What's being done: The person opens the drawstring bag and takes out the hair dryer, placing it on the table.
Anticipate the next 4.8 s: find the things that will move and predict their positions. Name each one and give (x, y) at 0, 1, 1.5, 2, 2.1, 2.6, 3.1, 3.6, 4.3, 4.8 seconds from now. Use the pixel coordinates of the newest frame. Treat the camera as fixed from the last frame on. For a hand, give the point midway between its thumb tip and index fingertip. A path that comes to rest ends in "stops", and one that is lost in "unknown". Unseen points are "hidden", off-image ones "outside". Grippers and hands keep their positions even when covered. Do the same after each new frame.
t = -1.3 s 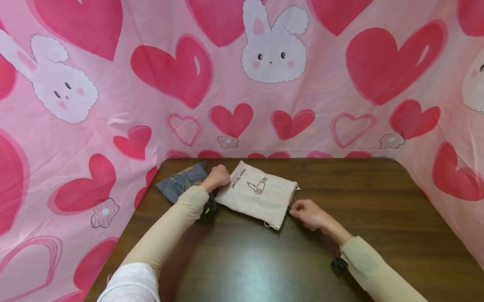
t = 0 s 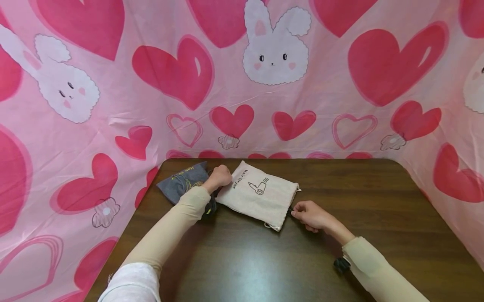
right hand: (293, 218) (296, 220) (299, 222) (302, 223) (302, 223) (305, 225) (307, 226) (297, 218) (294, 212) (294, 214)

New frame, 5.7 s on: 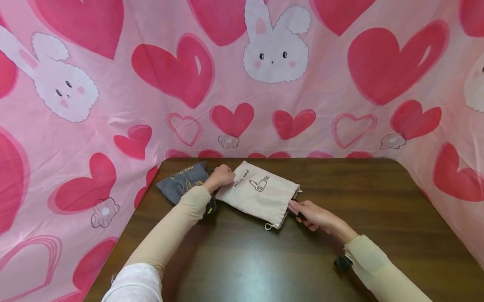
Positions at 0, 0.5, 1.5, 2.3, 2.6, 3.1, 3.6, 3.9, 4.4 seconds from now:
beige drawstring bag: (259, 193) (259, 193) (259, 191) (258, 189) (256, 186) (255, 185) stops
pink hair dryer: (295, 208) (295, 208) (298, 209) (300, 208) (300, 205) (300, 203) (299, 200) stops
right hand: (294, 213) (294, 212) (298, 213) (302, 213) (304, 213) (305, 213) (307, 212) stops

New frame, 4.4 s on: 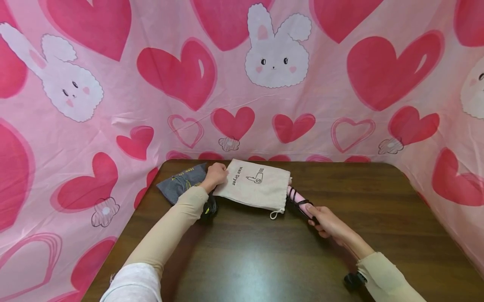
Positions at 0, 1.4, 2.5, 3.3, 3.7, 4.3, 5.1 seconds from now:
pink hair dryer: (299, 199) (300, 191) (305, 188) (311, 185) (315, 183) (319, 182) (328, 178)
right hand: (309, 213) (316, 213) (323, 212) (332, 211) (336, 210) (342, 209) (351, 206)

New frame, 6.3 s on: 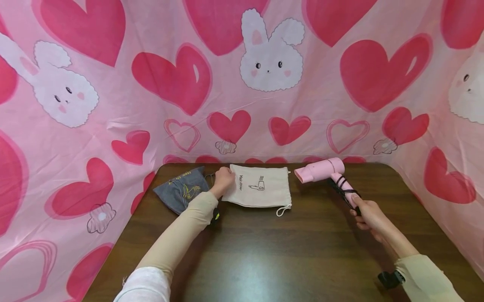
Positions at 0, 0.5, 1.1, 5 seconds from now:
pink hair dryer: (333, 176) (338, 175) (345, 175) (360, 178)
left hand: (230, 177) (233, 180) (243, 183) (256, 204)
right hand: (354, 205) (359, 204) (364, 202) (383, 208)

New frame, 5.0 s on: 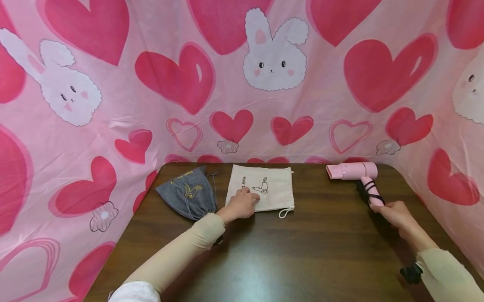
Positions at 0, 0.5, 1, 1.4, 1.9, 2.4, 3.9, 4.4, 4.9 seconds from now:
beige drawstring bag: (261, 188) (261, 188) (260, 188) (266, 186) (274, 184) (279, 182) stops
left hand: (258, 204) (259, 205) (259, 208) (264, 207) (272, 203) (278, 203) (201, 213) (190, 221) (193, 218)
right hand: (386, 209) (324, 207) (286, 217) (287, 214) (296, 208) (299, 206) (267, 215) (248, 210) (221, 208)

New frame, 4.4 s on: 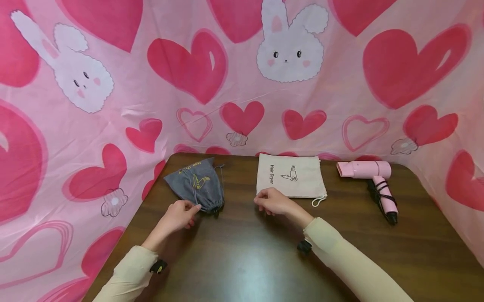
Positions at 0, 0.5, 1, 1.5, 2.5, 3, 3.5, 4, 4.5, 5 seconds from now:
gray drawstring bag: (197, 184) (197, 183) (198, 183) (199, 183) (214, 182) (222, 182) stops
left hand: (197, 212) (200, 209) (204, 209) (208, 208) (223, 207) (230, 207) (220, 202) (190, 209) (210, 207) (229, 212)
right hand: (255, 205) (228, 200) (223, 202) (226, 203) (242, 204) (248, 206) stops

